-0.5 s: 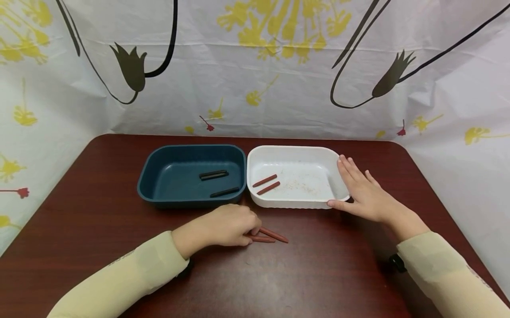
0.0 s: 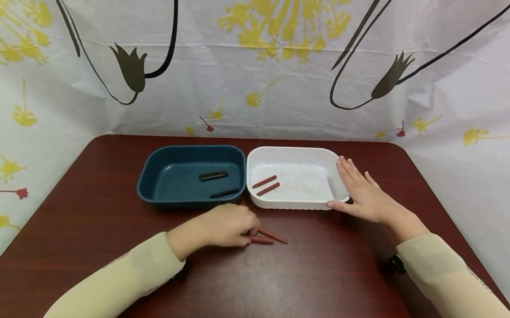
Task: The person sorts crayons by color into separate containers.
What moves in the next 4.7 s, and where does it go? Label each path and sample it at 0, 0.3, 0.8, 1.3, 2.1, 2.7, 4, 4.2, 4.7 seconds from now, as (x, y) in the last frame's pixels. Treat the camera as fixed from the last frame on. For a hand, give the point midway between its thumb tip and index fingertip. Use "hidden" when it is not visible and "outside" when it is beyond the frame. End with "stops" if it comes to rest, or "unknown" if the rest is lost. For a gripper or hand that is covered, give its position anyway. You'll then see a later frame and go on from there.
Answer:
red crayon: (259, 239) (259, 239) (260, 230) (262, 226) (269, 216) (273, 204) (280, 180) (280, 176) (278, 167)
left hand: (253, 239) (254, 239) (255, 232) (257, 227) (263, 219) (267, 206) (276, 186) (276, 182) (276, 173)

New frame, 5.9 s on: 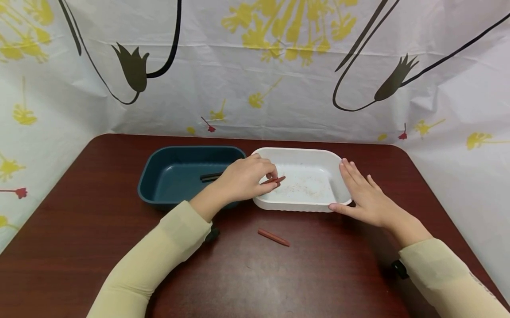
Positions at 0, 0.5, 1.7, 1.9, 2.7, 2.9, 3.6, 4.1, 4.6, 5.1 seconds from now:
left hand: (279, 184) (280, 189) (275, 201) (275, 205) (274, 220) (274, 224) (278, 237) (279, 242) (278, 244) (270, 245)

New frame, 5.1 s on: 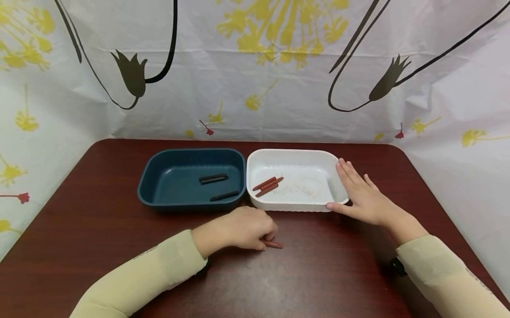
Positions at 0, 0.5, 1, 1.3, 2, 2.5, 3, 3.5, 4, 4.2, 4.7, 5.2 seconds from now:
red crayon: (269, 244) (269, 244) (269, 241) (269, 238) (273, 234) (275, 225) (272, 209) (274, 195) (275, 187) (276, 186) (282, 185) (283, 196)
left hand: (269, 245) (268, 245) (268, 243) (269, 240) (273, 237) (277, 227) (272, 210) (275, 197) (274, 190) (276, 189) (283, 188) (288, 183)

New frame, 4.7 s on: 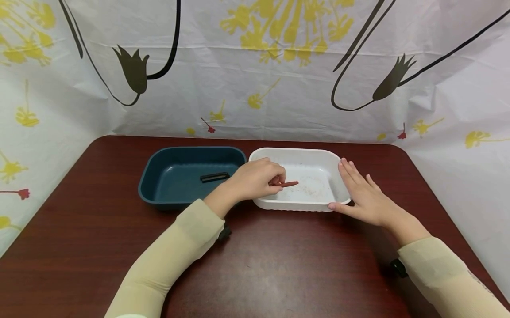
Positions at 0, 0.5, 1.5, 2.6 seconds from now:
red crayon: (284, 185) (285, 195) stops
left hand: (285, 188) (290, 182) (265, 177) unknown

